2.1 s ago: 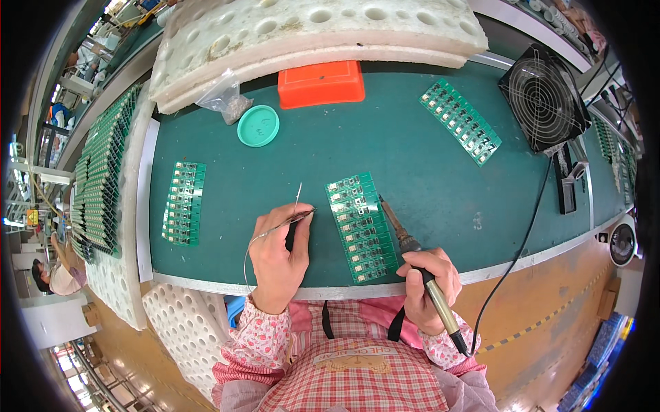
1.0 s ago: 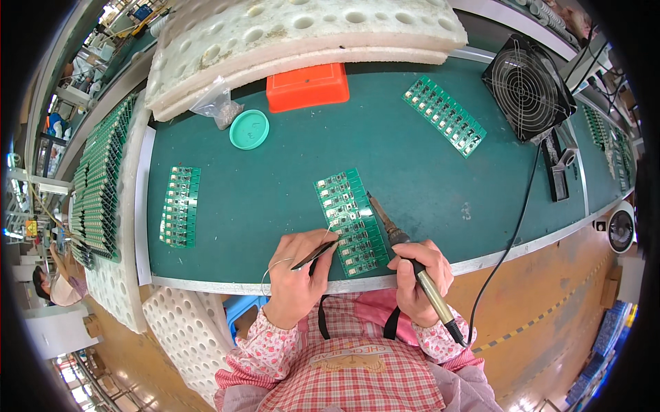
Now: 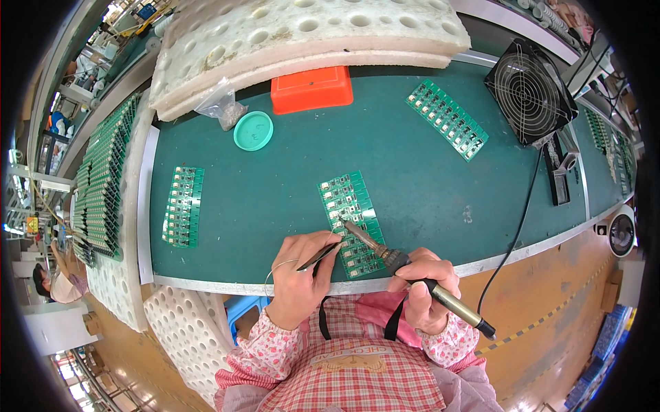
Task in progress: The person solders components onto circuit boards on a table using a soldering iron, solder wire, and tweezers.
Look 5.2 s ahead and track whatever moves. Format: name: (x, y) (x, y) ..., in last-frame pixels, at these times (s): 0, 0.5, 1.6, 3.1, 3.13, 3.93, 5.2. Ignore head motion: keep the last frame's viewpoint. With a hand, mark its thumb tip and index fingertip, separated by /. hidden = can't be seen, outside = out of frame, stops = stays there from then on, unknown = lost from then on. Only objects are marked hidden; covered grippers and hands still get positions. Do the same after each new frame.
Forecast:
soldering iron: (412, 274) (416, 279) (408, 289) (395, 241) (395, 241) (396, 242) (399, 247)
black tweezers: (320, 255) (322, 255) (323, 256) (269, 240) (269, 240) (272, 241) (314, 243)
solder wire: (289, 261) (291, 261) (292, 261) (251, 250) (251, 250) (252, 251) (286, 249)
green circuit board panel: (354, 225) (354, 225) (354, 225) (346, 206) stops
left hand: (332, 250)/(335, 236) (332, 248)/(337, 239) (332, 248)/(337, 239) (282, 236)/(282, 231) (282, 237)/(282, 232) (284, 237)/(285, 231) (324, 236)/(329, 226)
right hand: (405, 283)/(402, 270) (399, 274)/(399, 270) (388, 282)/(391, 279) (376, 247)/(385, 223) stops

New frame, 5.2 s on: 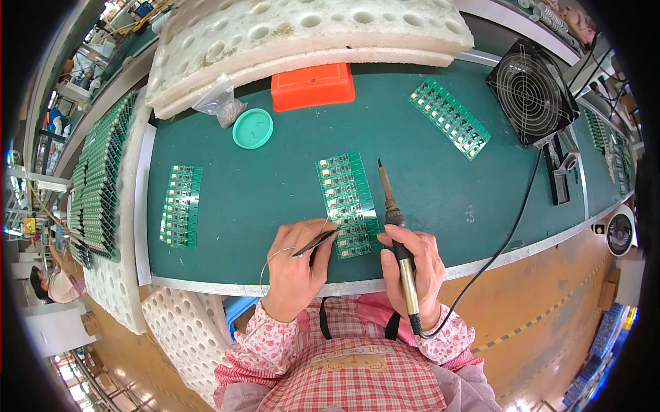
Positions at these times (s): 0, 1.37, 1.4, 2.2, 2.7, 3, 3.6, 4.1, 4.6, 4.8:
soldering iron: (401, 247) (420, 268) (421, 268) (405, 280) (404, 280) (415, 279) (423, 262) stops
black tweezers: (315, 243) (318, 242) (318, 242) (320, 240) (321, 239) (320, 239) (268, 237) (274, 243) stops
solder wire: (287, 249) (287, 249) (287, 249) (287, 248) (287, 247) (288, 246) (247, 245) (255, 254) stops
right hand: (381, 250)/(390, 227) (412, 270)/(404, 263) (414, 268)/(405, 262) (381, 273)/(381, 267) (381, 274)/(381, 268) (391, 275)/(392, 268) (407, 255)/(406, 246) stops

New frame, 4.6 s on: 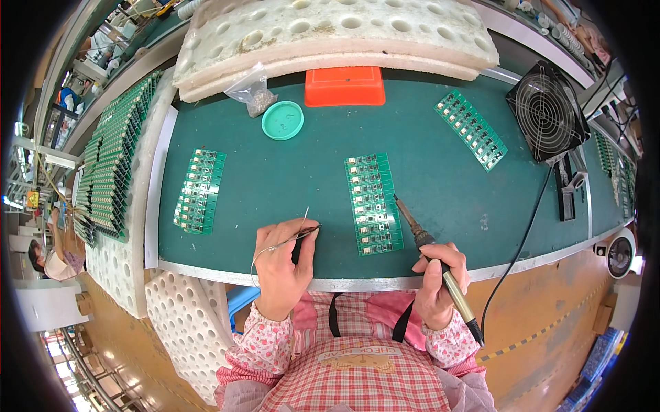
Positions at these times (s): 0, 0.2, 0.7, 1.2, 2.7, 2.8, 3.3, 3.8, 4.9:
soldering iron: (440, 265) (440, 264) (437, 266) (436, 267) (431, 281) (436, 279) (428, 283) (424, 285) (399, 233)
black tweezers: (296, 236) (298, 236) (333, 244) (333, 247) (335, 247) (335, 247) (336, 247) (338, 248) (284, 233)
solder wire: (274, 245) (275, 246) (306, 248) (306, 250) (306, 250) (307, 250) (307, 249) (308, 249) (264, 240)
left hand: (310, 233)/(311, 229) (311, 233)/(313, 230) (347, 241)/(352, 233) stops
right hand: (427, 258)/(425, 249) (426, 257)/(425, 249) (423, 258)/(423, 248) (420, 259)/(422, 248) (420, 288)/(416, 276) (423, 283)/(419, 274) (409, 276)/(407, 273) (406, 282)/(407, 276) (383, 241)/(390, 212)

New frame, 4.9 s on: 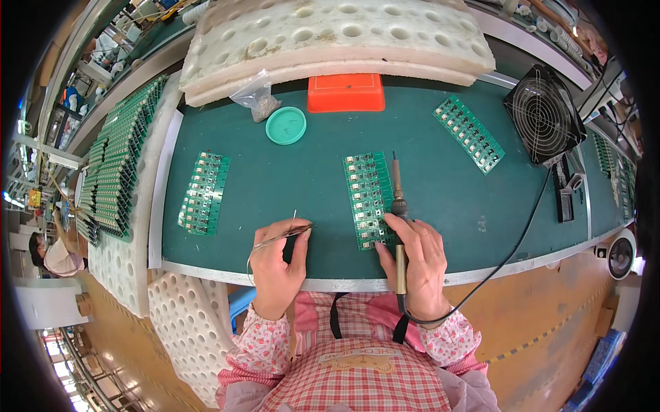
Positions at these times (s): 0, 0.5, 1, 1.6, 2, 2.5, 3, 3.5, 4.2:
soldering iron: (399, 235) (411, 241) (422, 250) (438, 270) (439, 271) (443, 277) (447, 272) stops
black tweezers: (287, 235) (288, 237) (294, 240) (336, 251) (337, 253) (333, 252) (317, 250) (318, 249) (333, 255)
solder wire: (267, 241) (268, 243) (273, 248) (308, 255) (308, 256) (306, 256) (302, 256) (303, 255) (308, 258)
left hand: (301, 231)/(302, 226) (303, 234)/(303, 231) (308, 236)/(310, 234) (347, 248)/(354, 240) (348, 247)/(355, 239) (346, 248)/(353, 240) (332, 247)/(335, 240) (333, 246)/(335, 241) (347, 249)/(352, 241)
right hand: (383, 243)/(390, 213) (393, 244)/(404, 221) (401, 252)/(413, 233) (418, 262)/(425, 256) (420, 264)/(424, 257) (434, 279)/(430, 271) (444, 270)/(437, 263) (445, 270)/(438, 263) (438, 269)/(436, 262)

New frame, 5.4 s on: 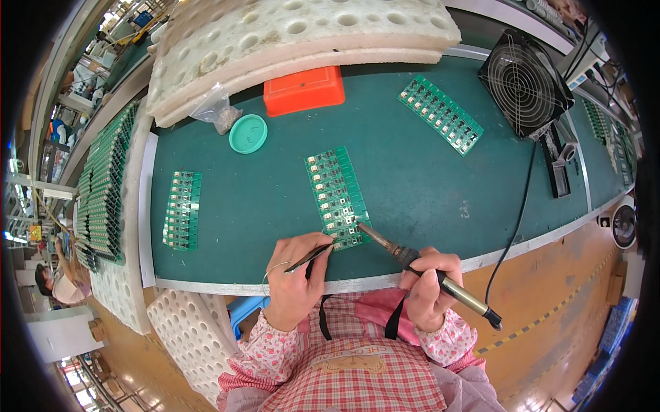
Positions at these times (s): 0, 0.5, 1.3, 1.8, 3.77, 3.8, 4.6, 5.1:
soldering iron: (427, 270) (410, 276) (413, 279) (407, 279) (393, 268) (391, 270) (425, 238) (424, 241)
black tweezers: (308, 257) (310, 257) (312, 258) (315, 258) (307, 274) (313, 279) (269, 242) (264, 204)
solder wire: (284, 264) (284, 263) (285, 263) (286, 264) (274, 278) (277, 284) (252, 240) (248, 208)
left hand: (320, 249)/(326, 240) (322, 250)/(326, 240) (323, 249)/(328, 239) (324, 250)/(329, 240) (317, 263)/(320, 253) (317, 268)/(321, 257) (282, 237)/(280, 228) (280, 205)/(279, 200)
right hand: (421, 271)/(415, 262) (401, 282)/(398, 270) (398, 274)/(398, 270) (384, 273)/(387, 269) (377, 278)/(377, 264) (370, 280)/(369, 266) (407, 242)/(407, 236) (409, 246)/(411, 234)

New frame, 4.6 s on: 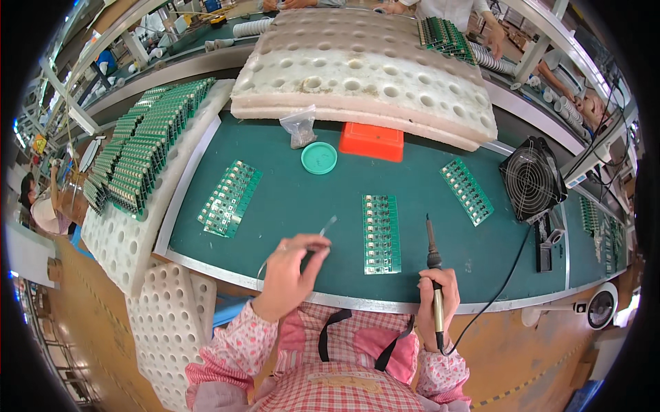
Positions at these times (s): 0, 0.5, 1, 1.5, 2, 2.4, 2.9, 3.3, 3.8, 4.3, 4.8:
soldering iron: (436, 280) (435, 282) (437, 284) (438, 285) (434, 300) (432, 301) (432, 302) (436, 309) (430, 312) (425, 316) (410, 321)
black tweezers: (308, 253) (309, 220) (308, 224) (309, 224) (332, 278) (337, 283) (339, 284) (340, 285) (340, 285) (341, 285) hidden
solder wire: (294, 247) (294, 220) (293, 225) (294, 224) (321, 276) (319, 279) (321, 279) (321, 279) (322, 279) (322, 279) hidden
left hand: (322, 252)/(324, 244) (323, 226)/(324, 222) (321, 228)/(323, 223) (321, 229)/(324, 222) (347, 276)/(351, 273) (352, 281)/(356, 276) (352, 281)/(358, 274) stops
right hand: (420, 281)/(423, 275) (422, 284)/(426, 274) (420, 289)/(427, 279) (421, 290)/(427, 281) (429, 292)/(431, 286) (420, 293)/(427, 288) (419, 295)/(426, 290) (428, 310)/(431, 303) (418, 316)/(424, 309) (412, 314)/(418, 310) (395, 317)/(402, 313)

